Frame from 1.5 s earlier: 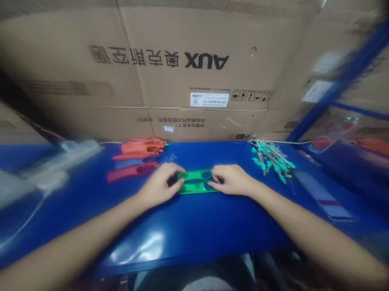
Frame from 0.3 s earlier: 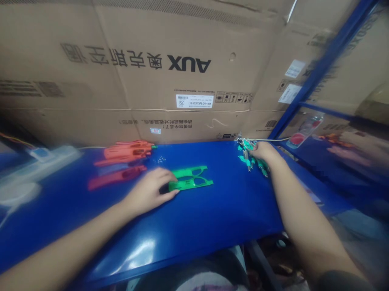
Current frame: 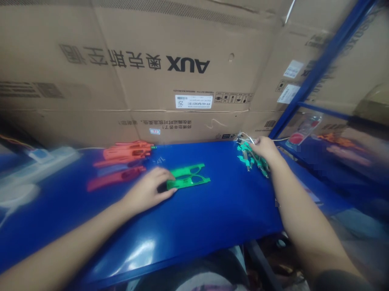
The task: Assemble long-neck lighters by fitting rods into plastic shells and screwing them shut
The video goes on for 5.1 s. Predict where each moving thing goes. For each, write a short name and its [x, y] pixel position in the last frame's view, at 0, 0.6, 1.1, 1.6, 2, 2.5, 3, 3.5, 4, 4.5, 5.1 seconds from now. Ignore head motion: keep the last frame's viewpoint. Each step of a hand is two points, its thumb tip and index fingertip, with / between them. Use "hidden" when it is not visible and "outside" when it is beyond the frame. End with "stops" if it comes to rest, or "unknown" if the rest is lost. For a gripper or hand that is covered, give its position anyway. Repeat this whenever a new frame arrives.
green lighter shell half (base): [188, 183] [184, 179] [183, 180] [180, 189] [177, 192] stops
green lighter shell half (cover): [185, 171] [182, 169] [184, 168] [178, 178] stops
metal lighter rod with teal tip and wires: [258, 145] [221, 157] [210, 172] [209, 170] [208, 176] [205, 181] [203, 187] [205, 189] [205, 189] [205, 191] [206, 188]
left hand: [176, 189]/[176, 182] [171, 187]/[171, 181] [176, 191]/[184, 177] [168, 195]/[178, 188] [175, 193]/[179, 177] [173, 187]/[179, 178] [173, 188]/[177, 182] [172, 190]/[177, 185] [173, 191]/[178, 189] [175, 193]/[180, 190] [177, 191]/[181, 189]
right hand: [251, 146]/[253, 147] [211, 156]/[217, 160] [199, 176]/[208, 178] [200, 174]/[205, 174] [203, 180]/[205, 179] [198, 185]/[199, 185] [200, 190]/[197, 190] [200, 189]/[199, 192] [200, 192]/[199, 193] [202, 193]/[200, 195] [200, 191]/[197, 190]

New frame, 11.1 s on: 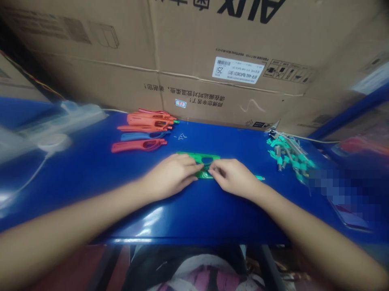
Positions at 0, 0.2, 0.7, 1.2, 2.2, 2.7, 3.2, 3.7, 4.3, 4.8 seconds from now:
small teal plastic trigger: hidden hidden hidden hidden hidden hidden hidden hidden [279, 132] [256, 151]
left hand: [196, 178]/[204, 169] [197, 178]/[203, 173] [196, 178]/[202, 172] [195, 178]/[201, 172] [198, 179]/[204, 178] [199, 178]/[203, 179] [197, 178]/[203, 177] [195, 175]/[203, 175] [199, 179]/[204, 179] [198, 179]/[203, 181]
right hand: [212, 172]/[213, 176] [212, 172]/[212, 176] [216, 176]/[213, 178] [224, 182]/[212, 185] [218, 179]/[216, 178] [218, 178]/[217, 182] [218, 179]/[218, 180] [218, 178]/[219, 178] [280, 131]/[281, 132] [258, 153]/[256, 151]

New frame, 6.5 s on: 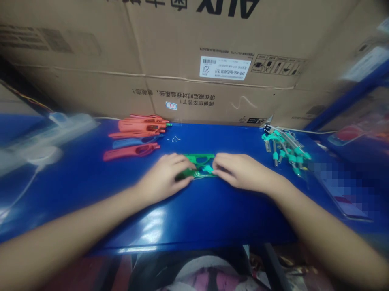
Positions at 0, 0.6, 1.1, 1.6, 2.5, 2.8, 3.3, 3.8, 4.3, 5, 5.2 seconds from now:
small teal plastic trigger: [207, 169] [203, 171] [201, 174] [200, 175] [201, 175] [201, 176] [199, 176] [199, 176] [202, 174] [205, 171] [206, 171]
left hand: [192, 176]/[196, 170] [192, 178]/[196, 171] [193, 182]/[196, 175] [192, 183]/[196, 176] [193, 183]/[199, 172] [192, 188]/[201, 175] [196, 181]/[195, 179] [194, 181]/[194, 180] [196, 181]/[200, 170] [190, 177]/[202, 171] [192, 178]/[203, 175]
right hand: [215, 172]/[217, 173] [209, 173]/[210, 174] [207, 177]/[209, 178] [206, 178]/[210, 180] [208, 180]/[210, 181] [206, 181]/[203, 170] [205, 181]/[199, 174] [204, 181]/[197, 170] [207, 179]/[200, 166] [213, 171]/[209, 166] [212, 173]/[213, 171]

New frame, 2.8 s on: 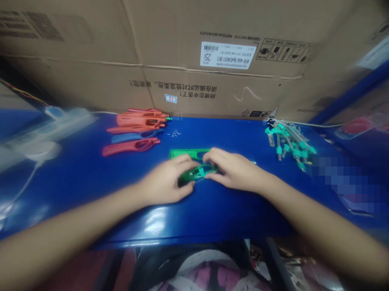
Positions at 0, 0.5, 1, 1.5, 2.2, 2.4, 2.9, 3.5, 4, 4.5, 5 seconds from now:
green lighter shell half (base): [194, 174] [193, 173] [194, 172] [195, 171] [198, 167] [200, 168] [200, 167] [203, 166] [204, 169] [197, 176] [197, 174]
metal lighter rod with teal tip and wires: [230, 167] [229, 167] [230, 167] [233, 168] hidden hidden hidden [241, 175] stops
small teal plastic trigger: [202, 171] [201, 171] [200, 171] [204, 169] [207, 166] [207, 166] [208, 166] [205, 174] stops
small translucent gas canister: hidden hidden hidden hidden hidden hidden hidden [268, 136] [221, 146] [204, 159] [199, 169]
left hand: [193, 183]/[202, 170] [198, 177]/[196, 174] [196, 176]/[195, 175] [197, 176]/[201, 165] [191, 172]/[203, 166] [193, 173]/[204, 170] [193, 174]/[206, 172] [191, 174]/[206, 172] [192, 175]/[208, 174] [195, 181]/[207, 171] [201, 172]/[207, 172]
right hand: [208, 176]/[204, 165] [206, 176]/[200, 169] [206, 176]/[198, 165] [209, 174]/[201, 161] [214, 166]/[210, 161] [213, 168]/[214, 166] [215, 165]/[216, 166] [269, 144]/[265, 141] [225, 153]/[223, 150] [204, 169]/[206, 163] [198, 178]/[199, 177]

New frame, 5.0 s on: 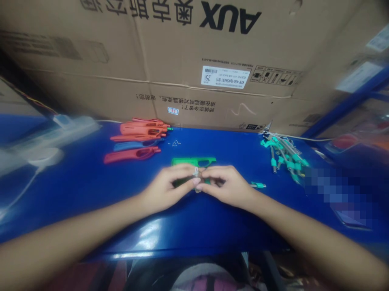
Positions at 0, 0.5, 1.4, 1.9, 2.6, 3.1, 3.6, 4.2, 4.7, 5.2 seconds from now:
small translucent gas canister: [198, 179] [191, 183] [190, 178] [189, 178] [188, 178] [189, 179] [189, 178] [189, 180] stops
left hand: [199, 182]/[205, 182] [199, 185]/[201, 180] [198, 184]/[198, 179] [196, 183]/[196, 177] [196, 182]/[195, 177] [196, 184]/[197, 178] stops
right hand: [197, 188]/[197, 186] [203, 177]/[208, 180] [207, 191]/[204, 190] [202, 184]/[206, 182] [200, 176]/[204, 183] [203, 181]/[204, 182] [204, 178]/[203, 181] [203, 179]/[203, 183] stops

